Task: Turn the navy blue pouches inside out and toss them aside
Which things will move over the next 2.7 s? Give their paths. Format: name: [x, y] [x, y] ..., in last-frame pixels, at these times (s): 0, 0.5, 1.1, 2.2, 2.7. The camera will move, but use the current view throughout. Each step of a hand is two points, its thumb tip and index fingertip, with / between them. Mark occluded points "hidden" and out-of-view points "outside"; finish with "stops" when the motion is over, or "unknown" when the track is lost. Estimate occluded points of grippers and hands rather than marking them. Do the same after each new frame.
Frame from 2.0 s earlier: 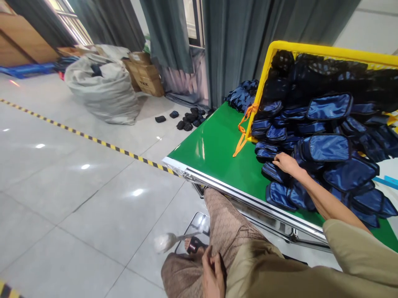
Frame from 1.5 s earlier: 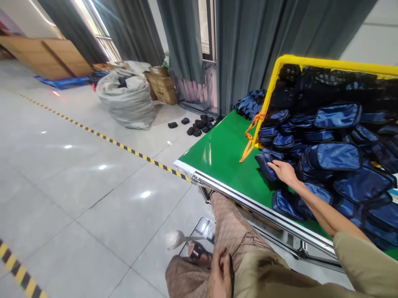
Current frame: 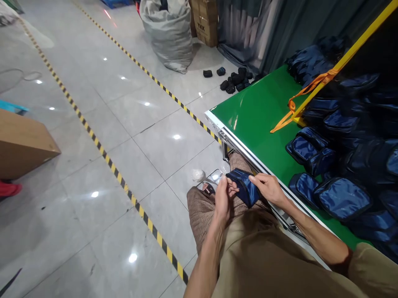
navy blue pouch: [244, 186] [244, 177] [234, 182] [236, 181] [231, 184]
left hand: [226, 174]/[231, 184] [245, 198]/[250, 203] [230, 181]/[234, 189] [240, 194]/[246, 193] [219, 189]/[224, 184]
right hand: [250, 177]/[262, 189] [247, 171]/[255, 181] [245, 192]/[238, 182] [249, 168]/[255, 180] [234, 184]/[236, 178]

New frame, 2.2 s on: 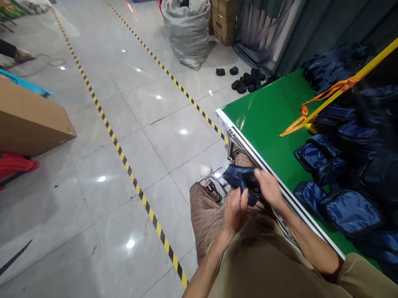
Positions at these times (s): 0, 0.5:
left hand: [245, 195]/[251, 194] [227, 187]/[231, 183]
right hand: [258, 169]/[262, 182] [241, 183]/[244, 177]

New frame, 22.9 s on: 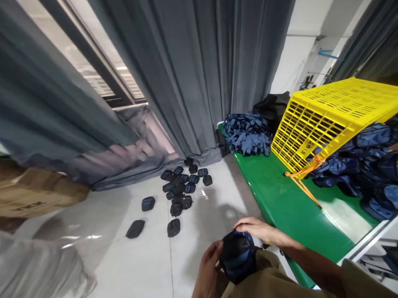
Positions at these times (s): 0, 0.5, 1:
navy blue pouch: [238, 256] [223, 190] [217, 166]
left hand: [223, 241]/[226, 245] [221, 184]/[216, 188] [210, 162]/[216, 163]
right hand: [237, 231]/[234, 232] [229, 181]/[233, 181] [223, 160]/[223, 159]

